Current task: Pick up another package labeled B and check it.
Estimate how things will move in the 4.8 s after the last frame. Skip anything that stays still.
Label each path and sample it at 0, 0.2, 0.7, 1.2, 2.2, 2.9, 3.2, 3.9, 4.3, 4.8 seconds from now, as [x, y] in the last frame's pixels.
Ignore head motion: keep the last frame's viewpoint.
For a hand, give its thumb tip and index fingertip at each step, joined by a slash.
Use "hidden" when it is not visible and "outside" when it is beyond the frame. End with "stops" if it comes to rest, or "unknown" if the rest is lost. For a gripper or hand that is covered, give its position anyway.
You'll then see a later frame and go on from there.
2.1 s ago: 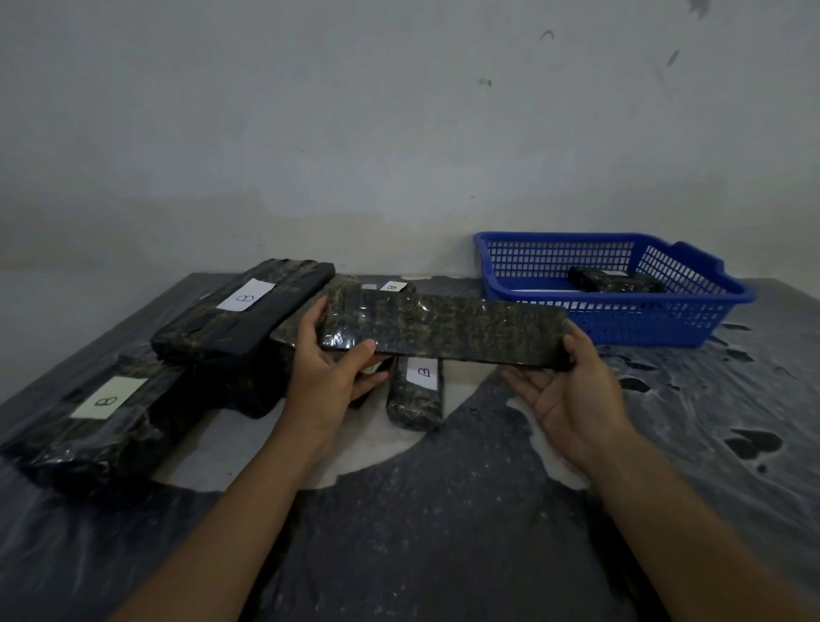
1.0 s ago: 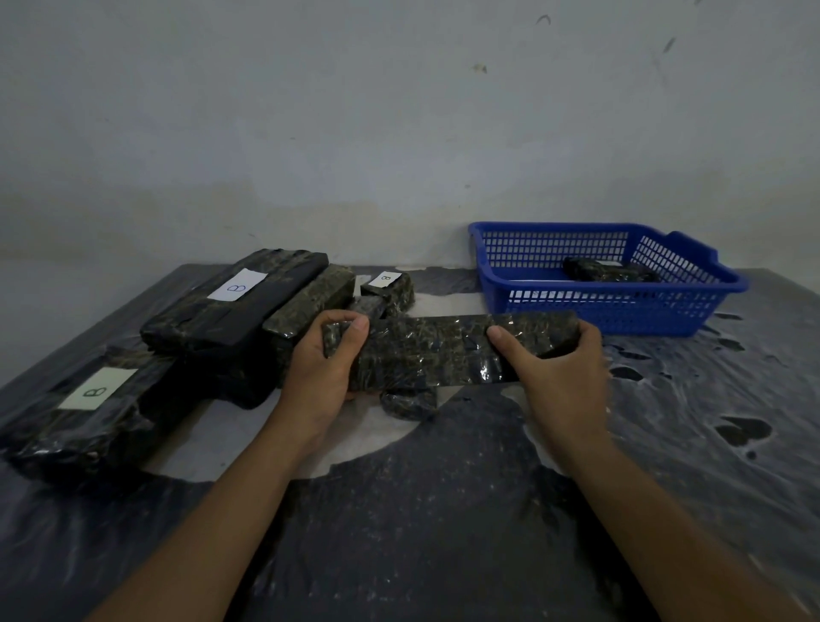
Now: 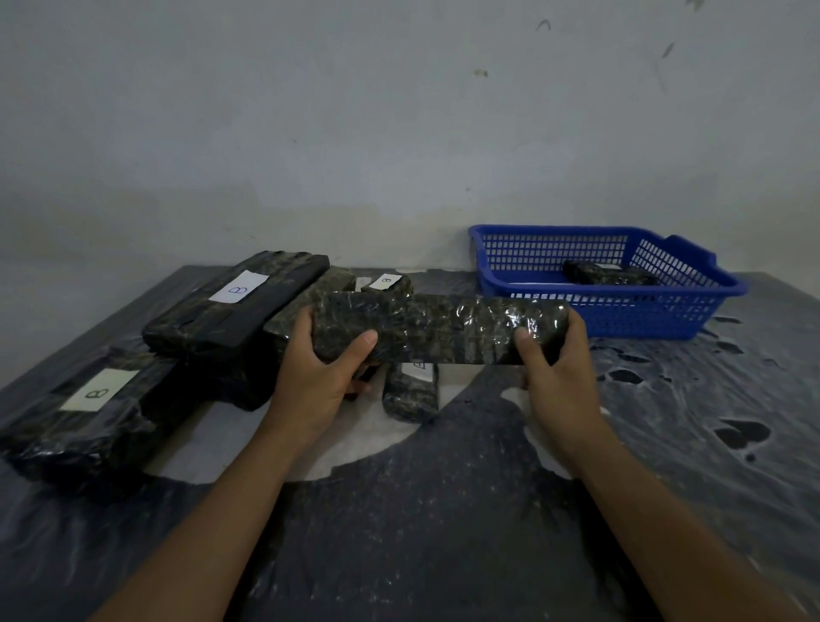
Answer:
long flat dark wrapped package: [439, 328] [453, 333] [449, 333] [454, 338] [461, 334] [527, 337] [494, 339] [452, 341] [446, 338] [393, 339]
left hand: [369, 334]/[346, 306] [374, 343]/[359, 310] [350, 314]/[363, 309] [393, 337]/[360, 331] [352, 312]/[358, 318] [466, 385]/[433, 303] [499, 419]/[476, 335] [445, 354]/[445, 336] [428, 350]/[437, 335] [259, 318]/[301, 301]
right hand: [524, 330]/[549, 305] [556, 315]/[555, 315] [579, 319]/[560, 323] [495, 337]/[569, 312] [550, 303]/[518, 316] [463, 355]/[512, 316] [458, 363]/[501, 316] [465, 340]/[456, 331] [448, 354]/[443, 332] [512, 306]/[502, 319]

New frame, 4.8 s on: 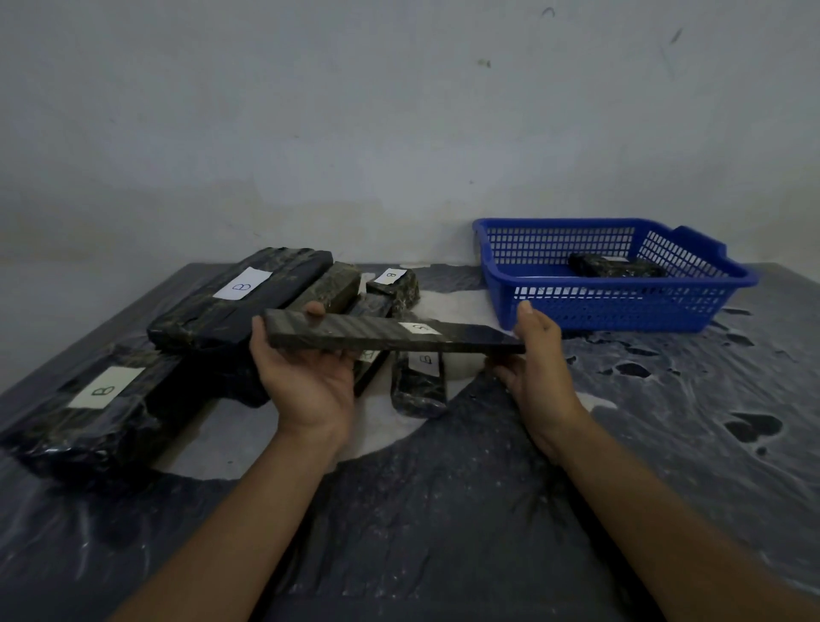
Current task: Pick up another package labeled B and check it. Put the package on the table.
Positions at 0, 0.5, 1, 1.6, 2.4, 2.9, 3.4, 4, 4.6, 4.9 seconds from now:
long flat dark wrapped package: [397, 335] [443, 309] [439, 310] [451, 334] [454, 336] [473, 359] outside outside [735, 347] [735, 347]
small black wrapped package with large B label: [419, 377] [419, 377] [419, 377] [419, 377] [419, 377] [419, 377] [419, 377] [419, 377] [460, 386] [426, 370]
left hand: [263, 315]/[305, 297] [325, 294]/[348, 297] [425, 325]/[393, 288] [441, 341]/[440, 320] [492, 433]/[494, 375] [423, 362]/[412, 331] [424, 376]/[420, 355] [464, 413]/[458, 377] [449, 394]/[434, 354] [399, 360]/[400, 330]
right hand: [518, 300]/[508, 314] [555, 300]/[550, 304] [472, 342]/[485, 309] [460, 346]/[456, 329] [469, 328]/[448, 349] [489, 371]/[507, 339] [809, 470]/outside outside [692, 417]/[686, 375] [493, 328]/[501, 315]

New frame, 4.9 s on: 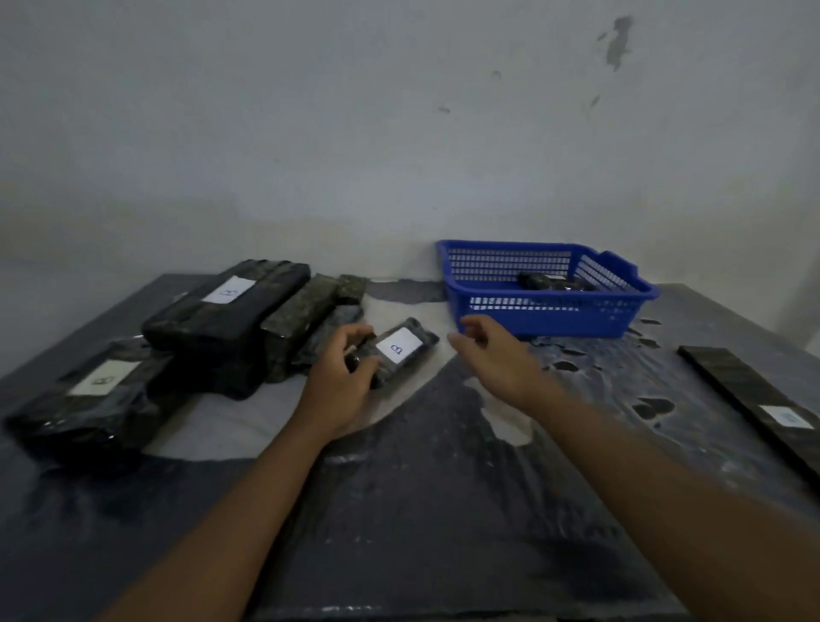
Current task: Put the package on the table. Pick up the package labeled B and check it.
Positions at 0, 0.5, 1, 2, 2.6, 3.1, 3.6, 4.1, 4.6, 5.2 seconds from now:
small black wrapped package with large B label: [393, 351] [400, 343] [396, 347] [399, 356] [400, 357] [395, 346] [404, 333] [398, 333] [398, 337] [402, 340]
left hand: [369, 356]/[371, 331] [358, 330]/[364, 315] [359, 328]/[363, 324] [385, 341]/[370, 333] [383, 341]/[371, 333] [374, 333]/[362, 323] [370, 327]/[362, 314] [374, 337]/[364, 310] [365, 327]/[364, 323] [380, 331]/[367, 326]
right hand: [448, 328]/[456, 319] [443, 318]/[430, 308] [440, 325]/[428, 324] [413, 331]/[428, 333] [402, 342]/[430, 334] [409, 345]/[420, 315] [424, 329]/[432, 307] [444, 308]/[430, 308] [433, 324]/[429, 320] [406, 335]/[433, 323]

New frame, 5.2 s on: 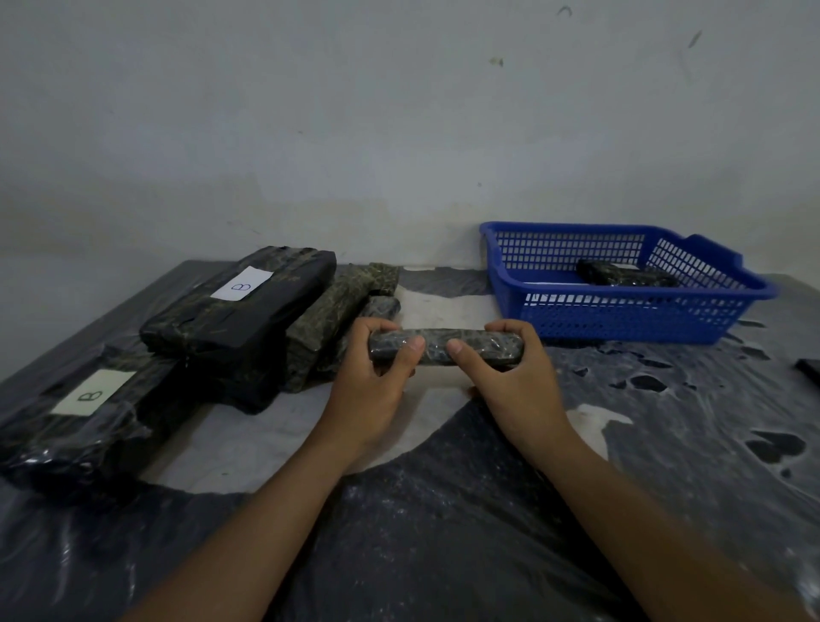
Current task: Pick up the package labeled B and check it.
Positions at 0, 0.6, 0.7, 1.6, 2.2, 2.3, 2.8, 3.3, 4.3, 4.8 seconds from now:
left hand: [419, 339]/[403, 331] [402, 340]/[405, 329] [402, 343]/[404, 319] [414, 337]/[395, 311] [424, 350]/[402, 318] [421, 345]/[405, 318] [413, 336]/[408, 331] [422, 346]/[409, 331] [395, 325]/[405, 334] [412, 333]/[403, 339]
right hand: [452, 344]/[485, 328] [466, 335]/[491, 314] [477, 333]/[490, 317] [468, 338]/[489, 309] [438, 360]/[499, 307] [448, 349]/[498, 305] [469, 335]/[482, 335] [458, 338]/[484, 330] [496, 322]/[485, 328] [467, 334]/[483, 340]

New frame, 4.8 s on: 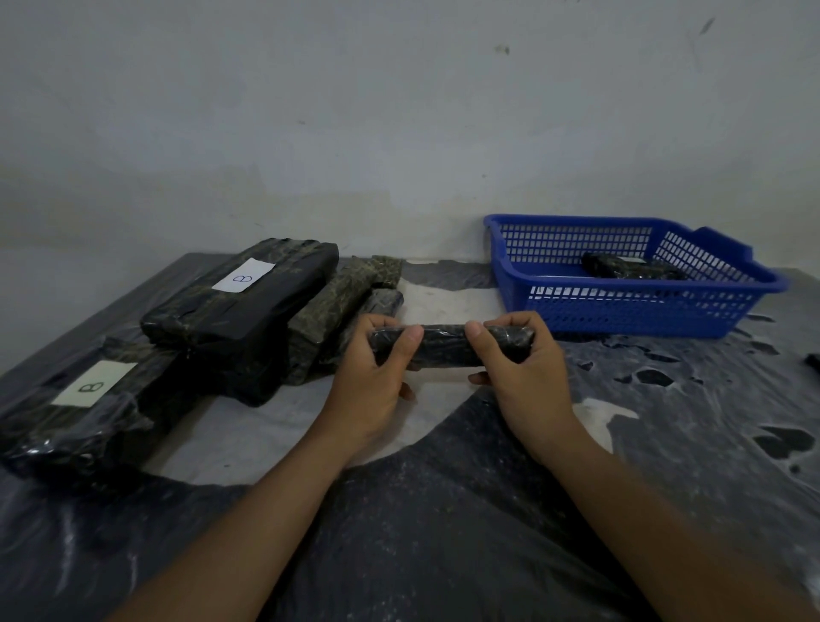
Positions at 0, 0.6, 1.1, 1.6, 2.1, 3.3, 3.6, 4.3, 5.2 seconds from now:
small black wrapped package with large B label: [450, 345] [448, 327] [451, 335] [441, 347] [436, 353] [487, 315] [461, 338] [444, 344] [436, 342]
left hand: [416, 326]/[406, 332] [418, 331]/[403, 326] [431, 331]/[418, 296] [438, 349]/[444, 310] [428, 342]/[445, 331] [360, 303]/[391, 298] [428, 330]/[445, 311] [434, 340]/[449, 323] [424, 340]/[438, 321]
right hand: [471, 327]/[487, 333] [533, 298]/[483, 307] [503, 307]/[478, 310] [479, 332]/[446, 322] [451, 345]/[437, 331] [503, 309]/[519, 294] [430, 368]/[457, 316] [458, 334]/[445, 323] [460, 333]/[451, 315]

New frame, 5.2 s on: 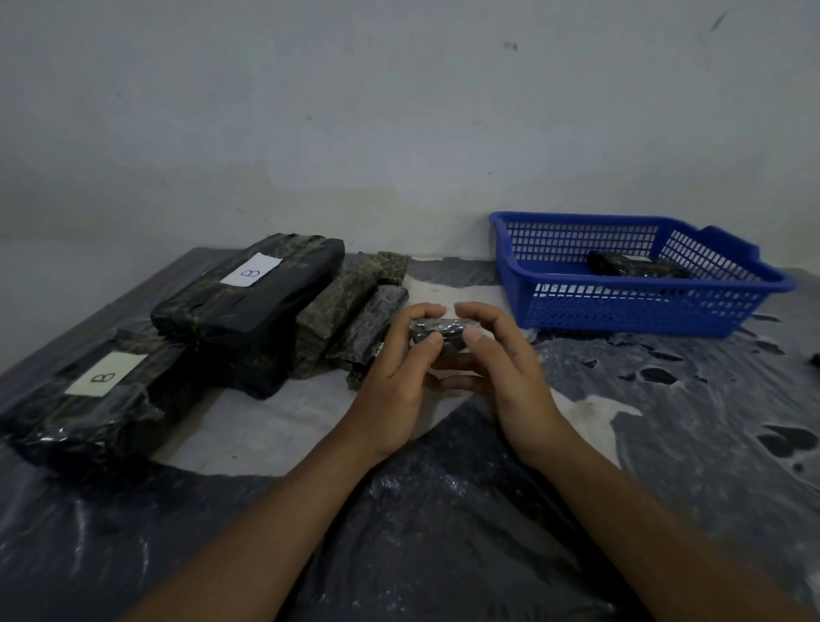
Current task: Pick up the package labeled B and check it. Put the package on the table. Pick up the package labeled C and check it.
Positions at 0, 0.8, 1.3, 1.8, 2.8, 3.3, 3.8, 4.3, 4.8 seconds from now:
small black wrapped package with large B label: [443, 336] [478, 314] [446, 336] [434, 322] outside outside outside stops
tiny slim dark package with label: [370, 359] [370, 359] [370, 359] [370, 359] [370, 359] [370, 359] [370, 359] [370, 359] [443, 344]
left hand: [430, 335]/[444, 317] [388, 310]/[419, 310] [402, 310]/[424, 318] [426, 338]/[431, 314] [500, 436]/[497, 384] [501, 436]/[500, 384] [451, 390]/[466, 381] [408, 365]/[387, 330] [431, 366]/[440, 334]
right hand: [466, 329]/[457, 310] [472, 328]/[499, 297] [454, 343]/[448, 325] [445, 345]/[448, 336] outside outside [473, 379]/[486, 344] [477, 376]/[476, 365] [488, 346]/[489, 325]

